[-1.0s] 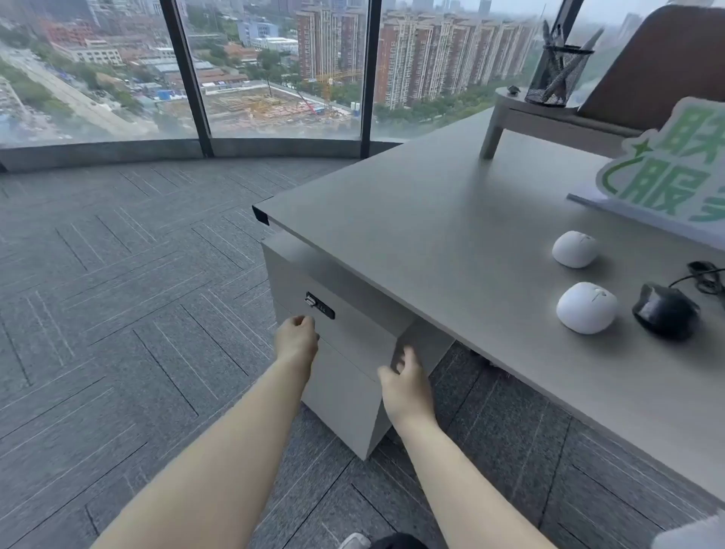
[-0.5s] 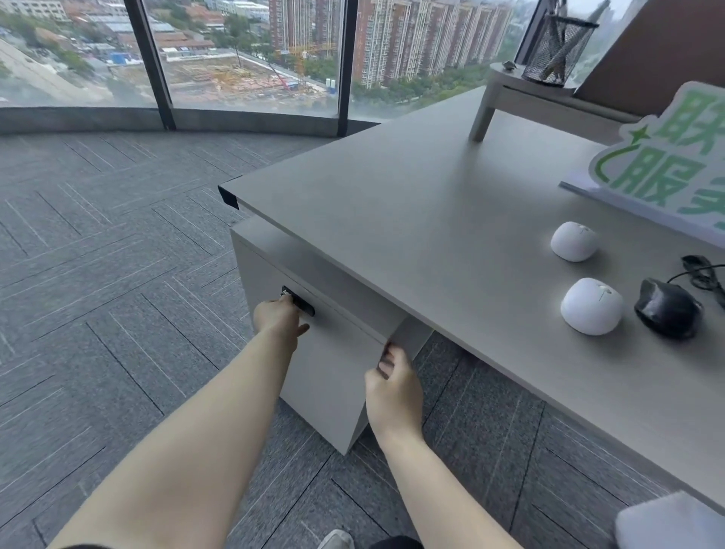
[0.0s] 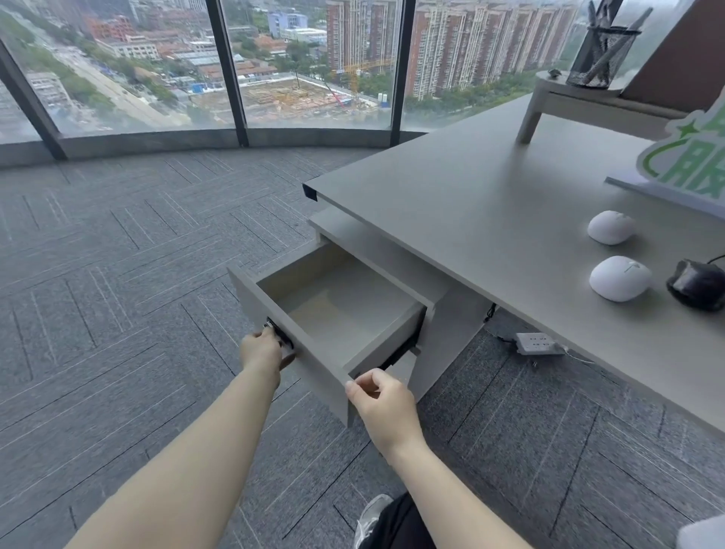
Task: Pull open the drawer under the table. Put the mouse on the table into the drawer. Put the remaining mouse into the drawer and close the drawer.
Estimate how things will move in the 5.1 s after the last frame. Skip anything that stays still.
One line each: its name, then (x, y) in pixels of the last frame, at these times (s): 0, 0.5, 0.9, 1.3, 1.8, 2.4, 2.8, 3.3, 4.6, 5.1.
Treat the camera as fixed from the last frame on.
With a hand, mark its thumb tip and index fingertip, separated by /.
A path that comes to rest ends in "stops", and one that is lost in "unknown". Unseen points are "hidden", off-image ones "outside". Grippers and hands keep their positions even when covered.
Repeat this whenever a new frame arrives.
grey drawer with lock: (326, 323) (287, 357) (295, 344) stops
white wireless mouse: (620, 278) (620, 278) (620, 278) (620, 278) (624, 271) (361, 232) (277, 296) (300, 322) hidden hidden
black wired mouse: (698, 284) (698, 284) (698, 284) (698, 284) (707, 284) (611, 145) (354, 262) (347, 323) (352, 335) (352, 335)
left hand: (271, 330)/(277, 332) (191, 382)/(200, 383) (264, 315)/(269, 301) (627, 294)/(607, 253) (638, 288)/(618, 257) (387, 242)/(354, 212) (295, 296)/(263, 280) (315, 322)/(290, 318) (649, 257)/(635, 215) (632, 253)/(602, 225)
right hand: (348, 380)/(352, 395) (253, 468)/(271, 478) (402, 363)/(391, 359) (686, 297)/(706, 262) (689, 292)/(699, 279) (583, 168)/(602, 96) (349, 269)/(343, 243) (350, 333)/(343, 310) outside outside

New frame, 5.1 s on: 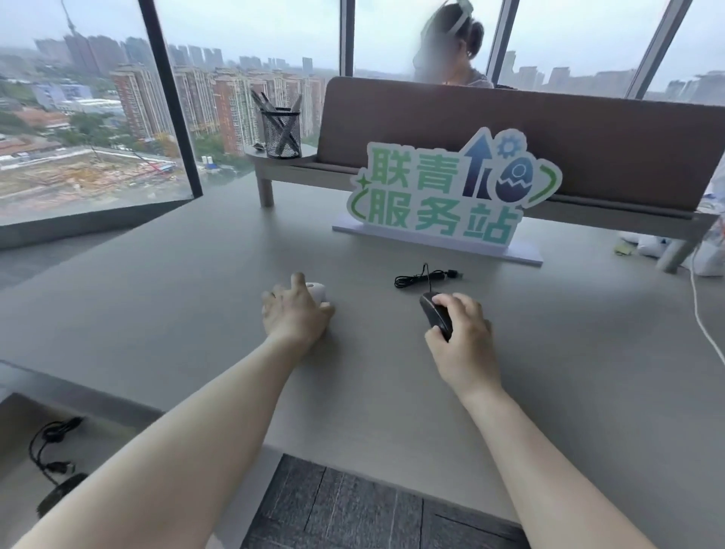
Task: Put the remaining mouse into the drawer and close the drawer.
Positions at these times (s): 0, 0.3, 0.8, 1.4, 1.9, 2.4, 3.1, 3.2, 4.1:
grey drawer with lock: (57, 470) (57, 470) (57, 470) (57, 470) (57, 470) outside outside outside (62, 435)
white wireless mouse: (310, 297) (170, 311) outside outside outside outside outside outside hidden
black wired mouse: (439, 315) (312, 269) outside outside outside outside outside outside hidden
left hand: (325, 305)/(301, 284) (188, 322)/(154, 293) outside outside outside outside outside outside (83, 467)/(76, 431)
right hand: (436, 332)/(433, 305) (303, 291)/(298, 243) outside outside outside outside outside outside/(52, 547) (135, 449)/(163, 433)

